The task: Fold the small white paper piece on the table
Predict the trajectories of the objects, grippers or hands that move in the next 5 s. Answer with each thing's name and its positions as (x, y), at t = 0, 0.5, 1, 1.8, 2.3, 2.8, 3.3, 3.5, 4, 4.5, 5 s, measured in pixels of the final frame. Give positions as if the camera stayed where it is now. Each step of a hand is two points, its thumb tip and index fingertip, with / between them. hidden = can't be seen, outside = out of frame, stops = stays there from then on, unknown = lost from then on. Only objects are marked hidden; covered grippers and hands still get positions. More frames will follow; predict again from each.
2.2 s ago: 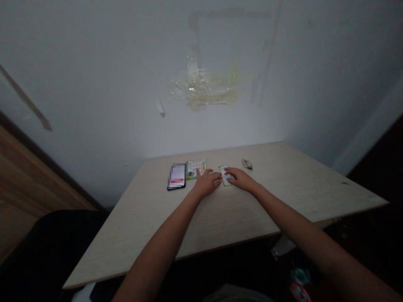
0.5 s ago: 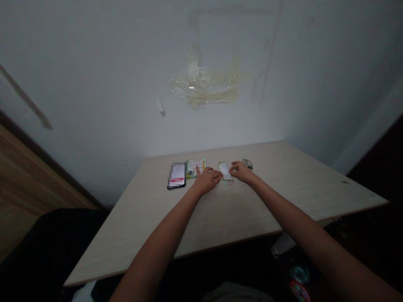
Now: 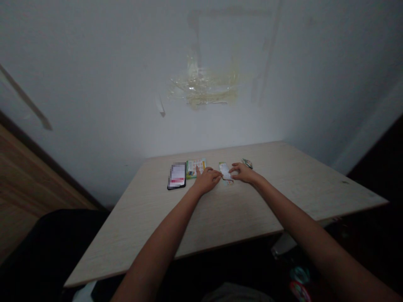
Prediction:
left hand: (221, 178)/(224, 177) (223, 176)/(223, 177) (224, 179)/(223, 178) (225, 182)/(224, 178) (225, 183)/(225, 176) (228, 182)/(225, 177) (228, 183)/(226, 176) (228, 183)/(226, 177) (228, 182)/(226, 176) (228, 182)/(226, 177) (225, 184)/(223, 177)
right hand: (232, 178)/(229, 173) (233, 182)/(229, 173) (234, 185)/(229, 173) (231, 174)/(229, 173) (233, 181)/(229, 173) (234, 184)/(229, 175) (231, 172)/(230, 173) (231, 172)/(229, 172) (229, 170)/(227, 168) (230, 170)/(228, 165) (230, 172)/(227, 170)

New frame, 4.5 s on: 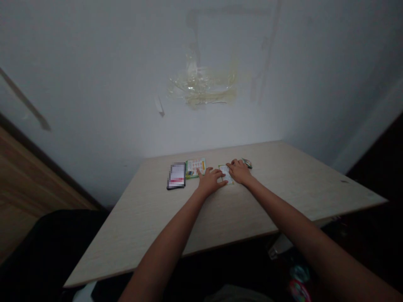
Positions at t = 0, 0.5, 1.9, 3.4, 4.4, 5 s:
right hand: (229, 170)/(227, 164) (229, 172)/(226, 170) (225, 170)/(224, 169) (224, 172)/(223, 167) (227, 182)/(223, 172) (229, 188)/(223, 174)

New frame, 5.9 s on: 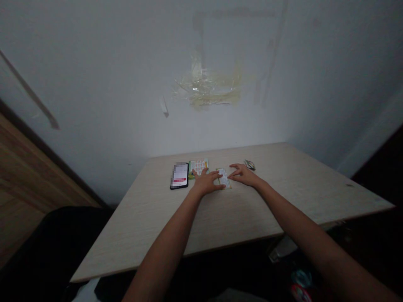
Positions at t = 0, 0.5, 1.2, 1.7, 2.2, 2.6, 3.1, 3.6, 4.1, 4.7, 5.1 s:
right hand: (231, 178)/(229, 177) (229, 173)/(228, 172) (227, 171)/(225, 168) (227, 173)/(225, 170) (228, 174)/(226, 170) (229, 178)/(226, 171) (231, 184)/(227, 173) (232, 189)/(227, 174) (232, 182)/(229, 177) (231, 178)/(229, 177) (229, 173)/(228, 173)

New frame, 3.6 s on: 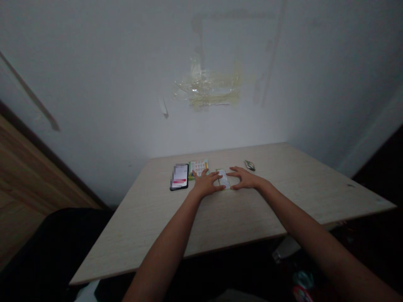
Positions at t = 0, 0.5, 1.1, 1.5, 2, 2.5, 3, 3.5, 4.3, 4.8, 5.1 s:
right hand: (232, 189)/(227, 174) (232, 182)/(229, 178) (231, 179)/(229, 178) (229, 174)/(228, 173) (228, 172)/(225, 170) (228, 172)/(225, 168) (227, 174)/(226, 170) (229, 177)/(226, 171) (231, 184)/(227, 174) (233, 189)/(227, 174) (232, 190)/(227, 174)

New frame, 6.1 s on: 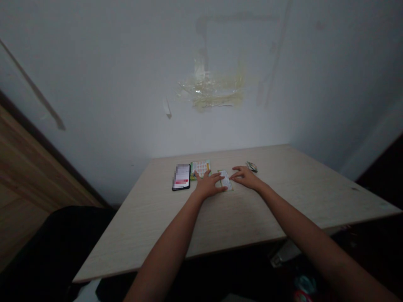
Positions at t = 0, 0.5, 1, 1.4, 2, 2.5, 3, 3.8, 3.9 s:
right hand: (233, 178)/(231, 178) (231, 174)/(229, 173) (230, 173)/(227, 170) (230, 173)/(227, 169) (230, 175)/(229, 172) stops

